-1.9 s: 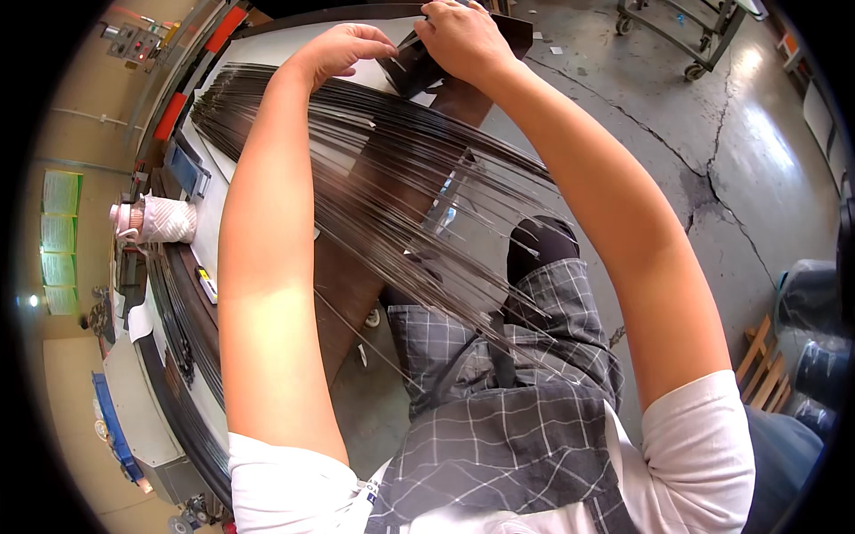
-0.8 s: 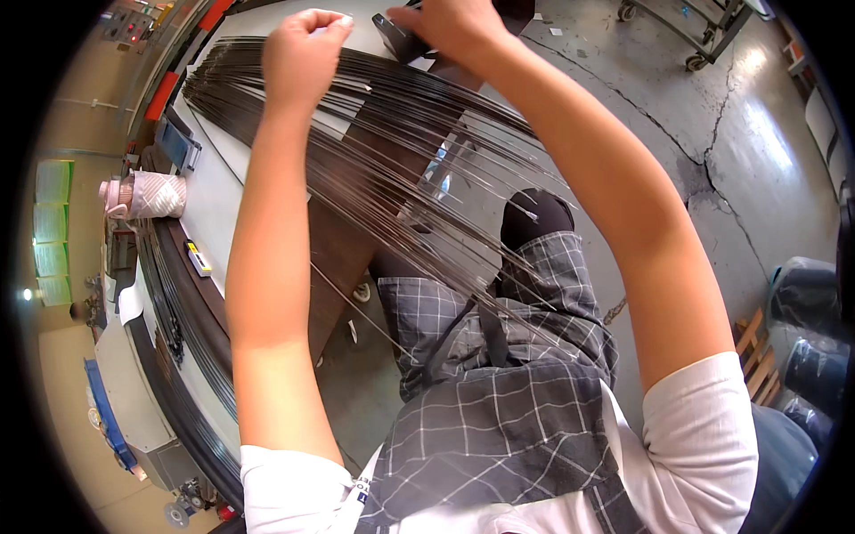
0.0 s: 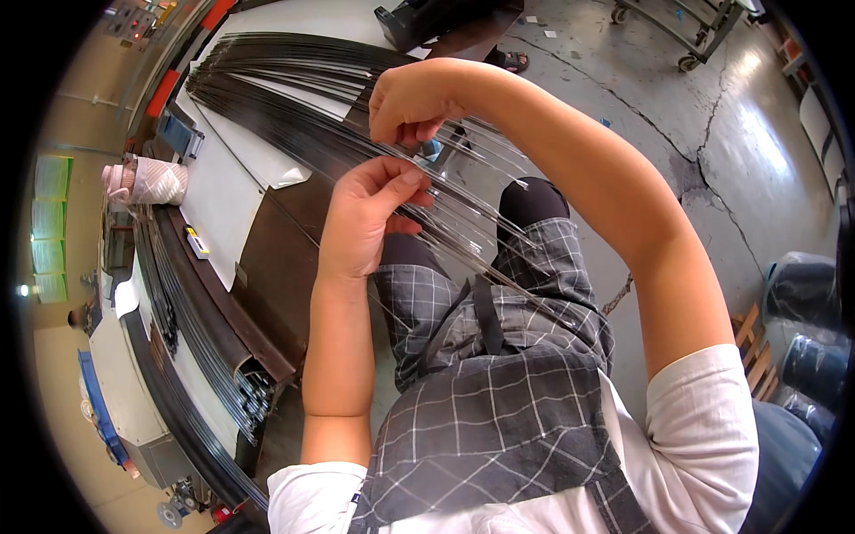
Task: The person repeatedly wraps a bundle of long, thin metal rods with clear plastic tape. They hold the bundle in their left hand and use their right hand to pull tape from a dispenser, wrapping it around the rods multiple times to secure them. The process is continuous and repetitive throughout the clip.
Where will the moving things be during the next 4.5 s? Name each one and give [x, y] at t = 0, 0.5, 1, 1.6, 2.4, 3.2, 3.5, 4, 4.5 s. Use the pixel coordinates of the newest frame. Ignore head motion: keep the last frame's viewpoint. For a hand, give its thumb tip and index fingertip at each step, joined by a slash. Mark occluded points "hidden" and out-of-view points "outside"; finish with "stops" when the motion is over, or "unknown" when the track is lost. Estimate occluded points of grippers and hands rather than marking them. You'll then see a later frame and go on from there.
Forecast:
thin dark metal rod: [367, 143] [374, 137] [375, 138] [374, 140] [377, 144] [378, 145] [376, 140] [390, 115] [384, 115]
left hand: [413, 170]/[418, 173] [425, 168]/[430, 172] [429, 164]/[432, 169] [391, 165]/[427, 182] [430, 182]/[434, 192] [439, 180]/[445, 185] [427, 163]/[437, 166] [454, 118]/[469, 150] [321, 147]/[336, 153]
right hand: [386, 142]/[394, 140] [382, 144]/[391, 143] [382, 143]/[393, 141] [380, 152]/[390, 151] [388, 154]/[399, 153] [386, 157]/[391, 160] [381, 148]/[372, 146] [412, 129]/[407, 124] [427, 138]/[432, 127]

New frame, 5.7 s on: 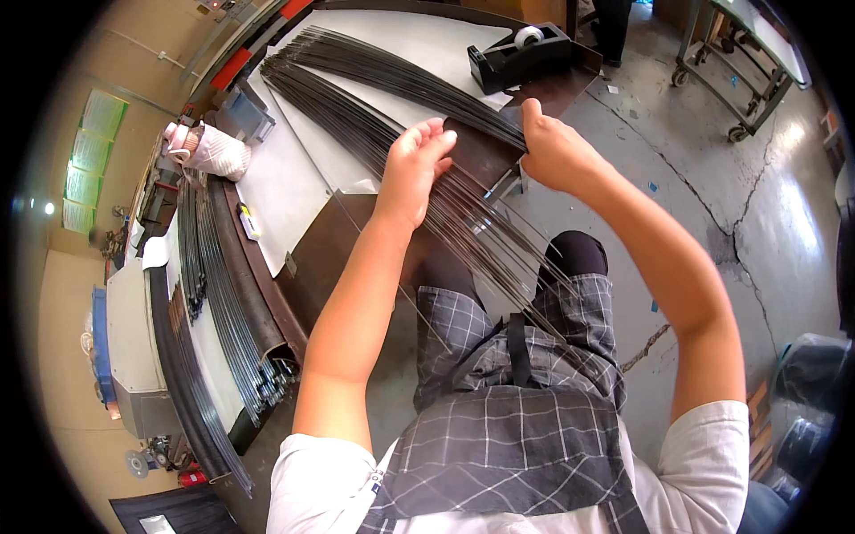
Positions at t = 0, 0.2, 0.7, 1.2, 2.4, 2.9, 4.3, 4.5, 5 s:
bundle of thin dark metal rods: [434, 93] [438, 100] [444, 87] [461, 94] stops
thin dark metal rod: hidden hidden hidden hidden hidden [457, 171] [476, 181] stops
piece of clear tape: hidden hidden hidden hidden [442, 52] [458, 212] [532, 235] [531, 235] [507, 220]
left hand: [449, 133]/[448, 126] [415, 86]/[421, 89] [443, 71]/[430, 69] [487, 43]/[487, 44] [441, 54]/[432, 54] [452, 208]/[456, 210] [529, 233]/[527, 239] [532, 233]/[527, 238] [508, 227]/[519, 247]
right hand: [532, 151]/[530, 119] [516, 155]/[511, 129] [552, 166]/[553, 129] [524, 30]/[527, 30] [511, 38]/[523, 21] [501, 209]/[512, 204] [492, 202]/[497, 205] stops

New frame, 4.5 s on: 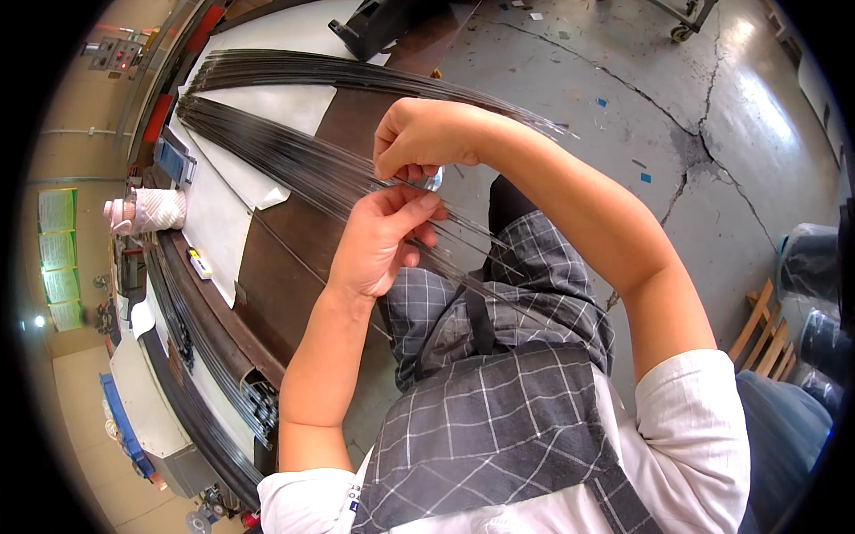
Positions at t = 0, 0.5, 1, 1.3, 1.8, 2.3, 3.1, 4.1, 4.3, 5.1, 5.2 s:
thin dark metal rod: [358, 163] [359, 166] [359, 168] [357, 167] [341, 131] [351, 89] hidden hidden hidden hidden hidden
thin dark metal rod: hidden hidden hidden hidden hidden hidden hidden hidden [312, 141] [330, 138] [332, 140]
piece of clear tape: [434, 196] [404, 189] [416, 202] [418, 202] [446, 159] hidden hidden hidden hidden hidden hidden
piece of clear tape: hidden hidden hidden hidden hidden hidden hidden [289, 63] [283, 105] [404, 179] [407, 175]
left hand: [431, 194]/[432, 200] [403, 196]/[424, 213] [421, 212]/[426, 219] [425, 211]/[435, 213] [450, 159]/[453, 170] [452, 131]/[461, 151] [348, 21]/[348, 24] [284, 68]/[291, 66] [275, 103]/[282, 100] [397, 180]/[403, 185] [401, 176]/[406, 181]
right hand: [385, 175]/[392, 175] [380, 180]/[392, 176] [375, 179]/[381, 185] [378, 180]/[376, 184] [395, 151]/[381, 145] [474, 118]/[470, 113] outside [341, 111]/[341, 102] [335, 136]/[334, 131] [362, 149]/[372, 153] [360, 152]/[371, 156]

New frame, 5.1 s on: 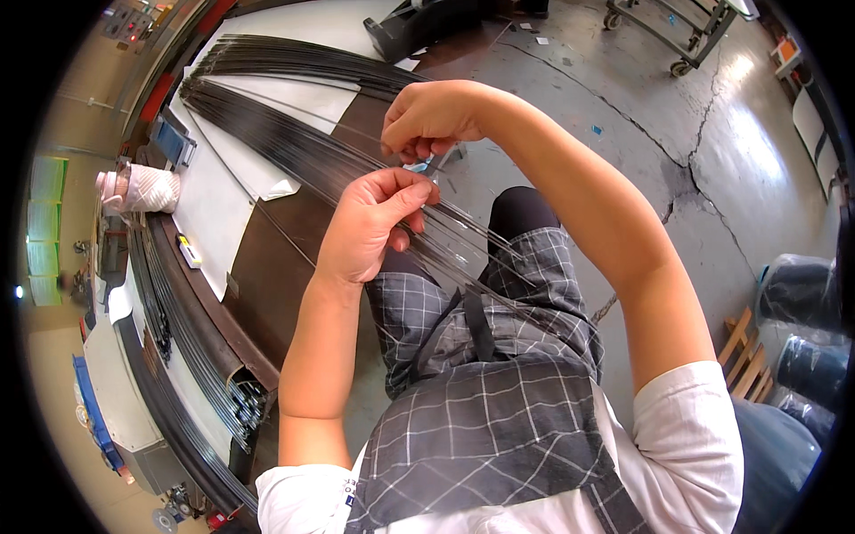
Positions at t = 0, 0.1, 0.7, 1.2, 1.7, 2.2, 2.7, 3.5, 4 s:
thin dark metal rod: [358, 132] [361, 135] [364, 134] [365, 131] [366, 137] [366, 137] [361, 142] [338, 113] [303, 117]
piece of clear tape: [430, 183] [434, 179] [435, 176] [437, 175] [415, 170] [430, 187] [433, 189] hidden hidden
left hand: [423, 183]/[427, 189] [428, 180]/[431, 185] [433, 176]/[430, 186] [432, 173]/[437, 180] [409, 174]/[435, 196] [426, 192]/[433, 199] [436, 191]/[445, 194] [485, 164]/[483, 177] [482, 150]/[490, 169]
right hand: [388, 148]/[396, 154] [386, 151]/[394, 157] [384, 152]/[394, 156] [384, 148]/[396, 153] [387, 157]/[394, 157] [385, 157]/[392, 161] [385, 160]/[383, 175] [410, 137]/[409, 146] [428, 121]/[417, 127]

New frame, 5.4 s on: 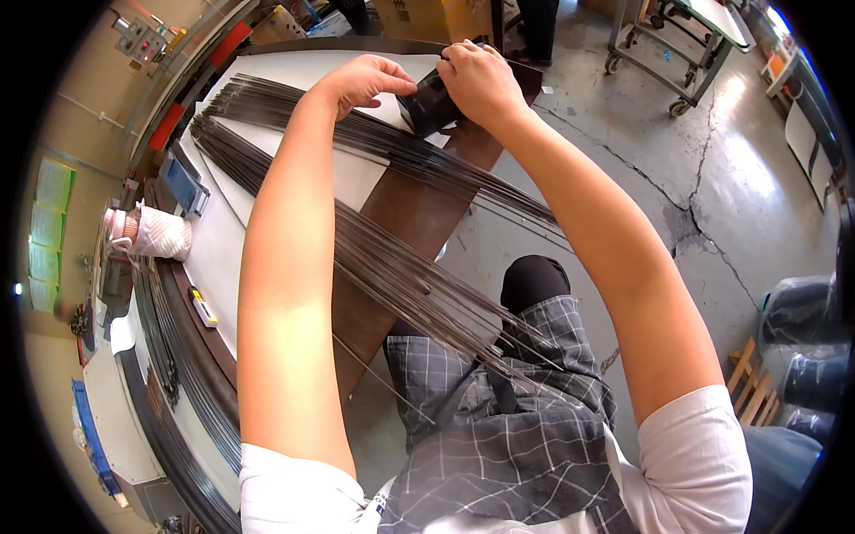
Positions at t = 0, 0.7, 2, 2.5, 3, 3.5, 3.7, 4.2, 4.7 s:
thin dark metal rod: hidden hidden [401, 238] [410, 248] [413, 255] [412, 256] [411, 254] [411, 261] [413, 267]
piece of clear tape: hidden [398, 100] [458, 302] [470, 297] [473, 296] [472, 294] [469, 293] [459, 306] [464, 309]
left hand: [415, 88]/[410, 90] [398, 103]/[387, 107] [452, 301]/[454, 301] [463, 295]/[466, 296] [467, 293]/[470, 296] [470, 292]/[470, 289] [470, 292]/[474, 283] [449, 306]/[460, 316] [463, 315]/[469, 316]
right hand: [444, 63]/[452, 65] [443, 78]/[449, 73] [448, 260]/[463, 262] [446, 265]/[457, 268] [443, 270]/[453, 276] [441, 271]/[452, 277] [436, 279]/[451, 280] [432, 289]/[446, 287] [435, 294]/[447, 294]

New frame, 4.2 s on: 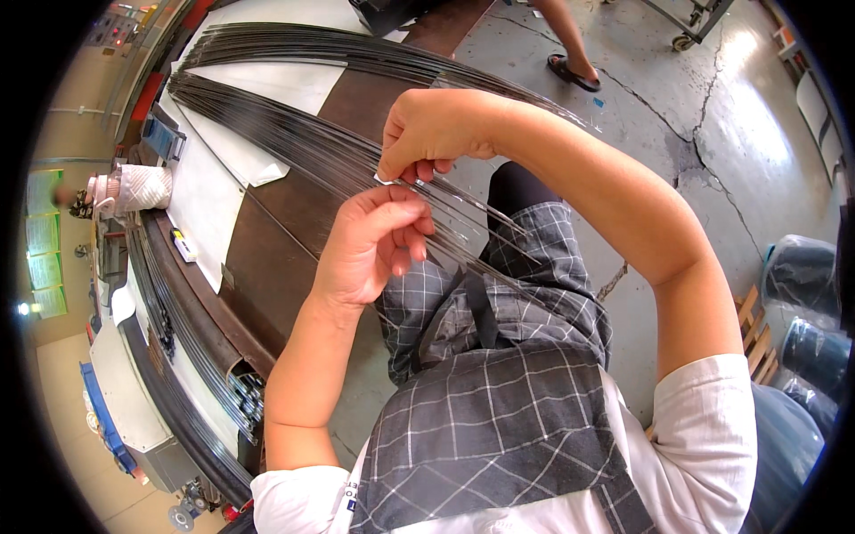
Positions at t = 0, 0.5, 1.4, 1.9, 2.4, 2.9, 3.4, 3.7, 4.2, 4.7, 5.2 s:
thin dark metal rod: [361, 150] [362, 154] [365, 145] [355, 108] [362, 74] hidden hidden hidden hidden hidden hidden
piece of clear tape: [417, 195] [422, 198] [439, 174] hidden hidden hidden hidden hidden hidden hidden hidden
piece of clear tape: hidden hidden hidden hidden hidden hidden [354, 3] [355, 11] [271, 45] [342, 185] [427, 180]
left hand: [404, 194]/[419, 206] [419, 203]/[429, 206] [434, 177]/[445, 181] [454, 138]/[456, 155] [350, 20]/[357, 20] outside [351, 3]/[343, 8] [355, 11]/[348, 17] [248, 56]/[259, 45] [329, 187]/[337, 183] [417, 175]/[427, 178]
right hand: [385, 177]/[404, 176] [388, 182]/[404, 183] [394, 173]/[416, 173] [412, 141]/[435, 140] [463, 108]/[473, 99] outside outside outside [359, 80]/[374, 74] [397, 144]/[402, 143] [398, 151]/[394, 157]

